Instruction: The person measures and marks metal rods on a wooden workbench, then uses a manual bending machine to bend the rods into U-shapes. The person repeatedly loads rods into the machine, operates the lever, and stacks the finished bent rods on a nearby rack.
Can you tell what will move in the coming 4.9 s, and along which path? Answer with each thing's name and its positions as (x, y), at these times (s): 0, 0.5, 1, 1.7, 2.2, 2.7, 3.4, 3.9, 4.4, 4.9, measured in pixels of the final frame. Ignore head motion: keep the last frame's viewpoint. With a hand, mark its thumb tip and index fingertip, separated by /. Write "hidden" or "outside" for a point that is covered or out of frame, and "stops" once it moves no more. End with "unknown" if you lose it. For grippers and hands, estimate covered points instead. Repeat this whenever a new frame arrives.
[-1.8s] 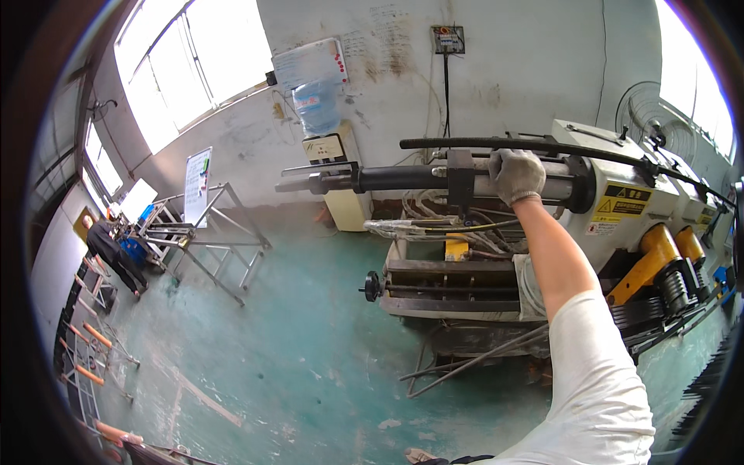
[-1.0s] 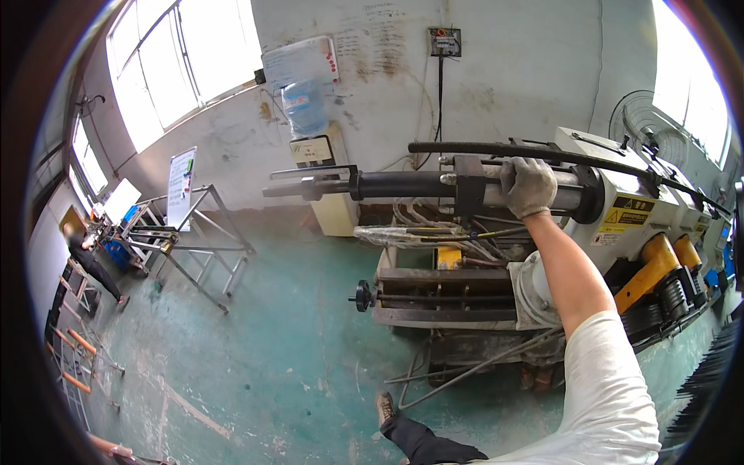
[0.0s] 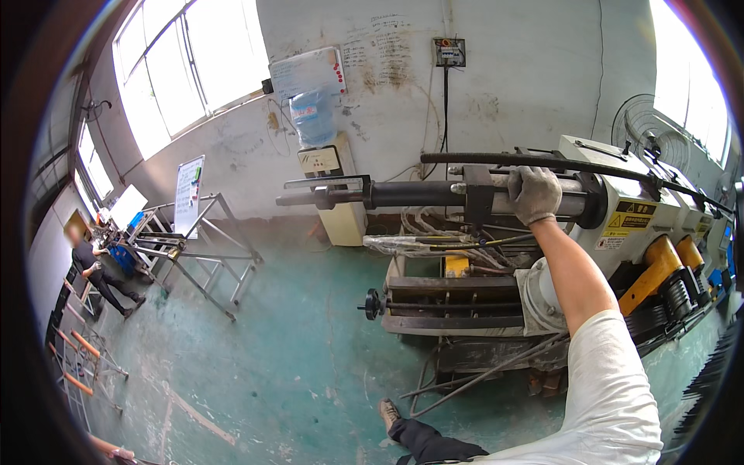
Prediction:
right hand: (515, 174)/(520, 175) (515, 174)/(519, 174) (516, 173)/(520, 175) (516, 172)/(521, 175) (516, 173)/(520, 174) (515, 172)/(520, 173) (524, 166)/(527, 161) (526, 176)/(527, 168) (510, 172)/(516, 175) (520, 170)/(524, 168)

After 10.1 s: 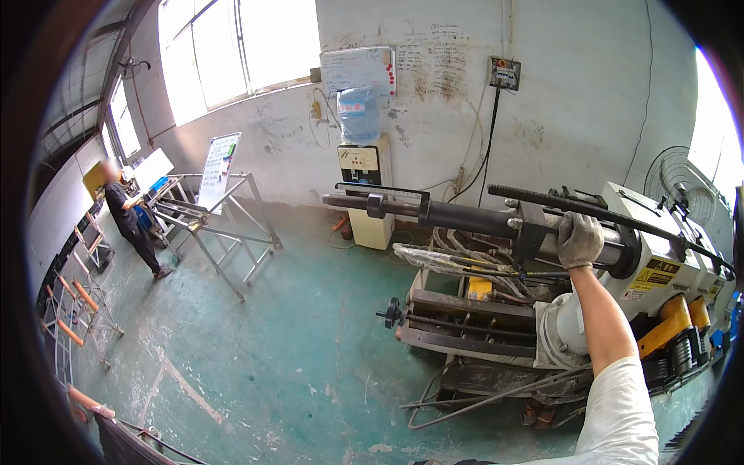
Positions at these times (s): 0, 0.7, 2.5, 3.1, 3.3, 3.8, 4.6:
right hand: (566, 218)/(570, 218) (566, 218)/(570, 218) (557, 246)/(557, 247) outside outside outside outside

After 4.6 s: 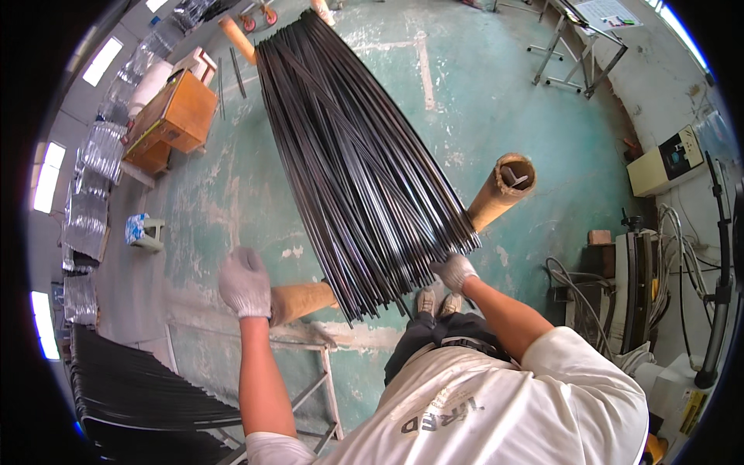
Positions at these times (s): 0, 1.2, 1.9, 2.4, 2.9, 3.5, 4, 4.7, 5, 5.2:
bundle of dark metal rods: (355, 145) (516, 370) (583, 444) (571, 454) (582, 446) (594, 445) (597, 446) (595, 462) (603, 422) (602, 422)
left hand: (252, 251)/(249, 254) (590, 299)/(588, 299) (678, 348)/(677, 352) (684, 350)/(681, 355) (677, 316)/(675, 316) (666, 353)/(659, 358) (669, 320)/(665, 326) (670, 349)/(667, 355) (658, 383)/(653, 386) (659, 382)/(653, 385)
right hand: (432, 264)/(441, 262) outside outside outside outside outside outside outside outside (561, 454)/(559, 453)

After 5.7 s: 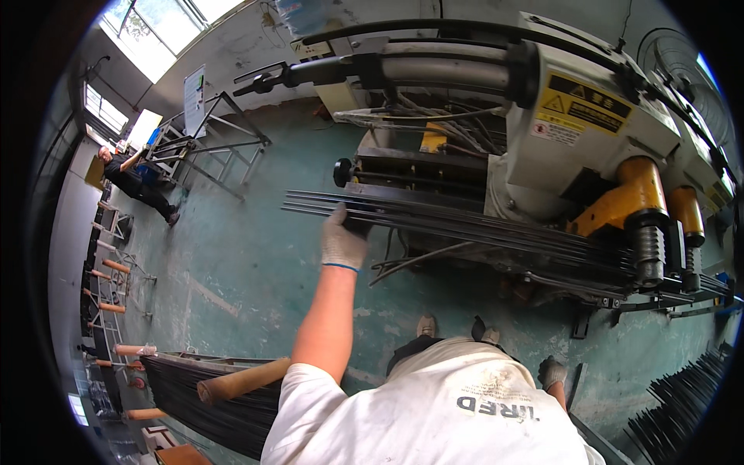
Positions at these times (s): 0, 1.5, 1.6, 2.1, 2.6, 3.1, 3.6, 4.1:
bundle of dark metal rods: (581, 253) (581, 278) (581, 278) (581, 278) (581, 278) (581, 278) (651, 285) (654, 294)
left hand: (341, 203)/(354, 194) (294, 241)/(313, 240) (341, 266)/(365, 265) (431, 284)/(428, 286) (431, 294)/(433, 294) (389, 215)/(393, 212) (417, 48)/(422, 45) unknown
right hand: (548, 354)/(543, 358) (528, 325)/(530, 330) (537, 325)/(538, 328) (568, 323)/(569, 324) (544, 373)/(543, 379) (631, 349)/(629, 354) (713, 258)/(729, 260) unknown

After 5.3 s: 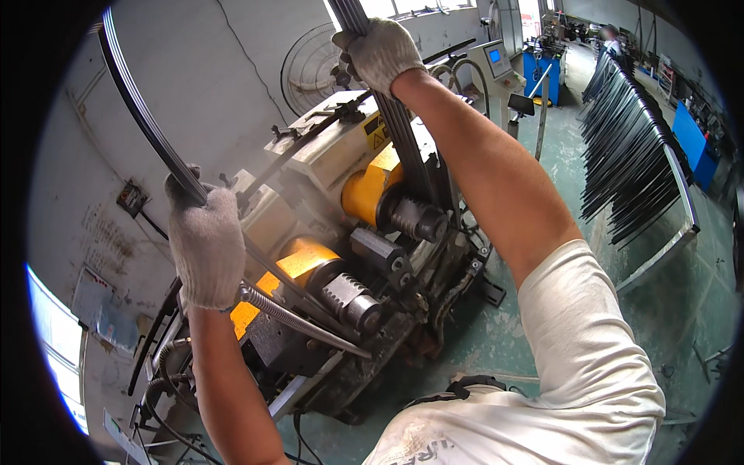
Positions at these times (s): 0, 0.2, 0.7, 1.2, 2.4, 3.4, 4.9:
bundle of dark metal rods: (406, 296) (407, 296) (403, 288) (393, 283) (399, 292) (698, 250) hidden
left hand: (215, 188)/(199, 173) (215, 189)/(200, 172) (205, 179)/(196, 172) (208, 225)/(215, 228) (182, 252)/(185, 240) (574, 356)/(576, 351) outside
right hand: (340, 40)/(338, 52) (342, 45)/(347, 49) (352, 52)/(352, 47) (418, 151)/(422, 135) (402, 242)/(392, 247) (699, 217)/(699, 218) (615, 343)/(598, 344)

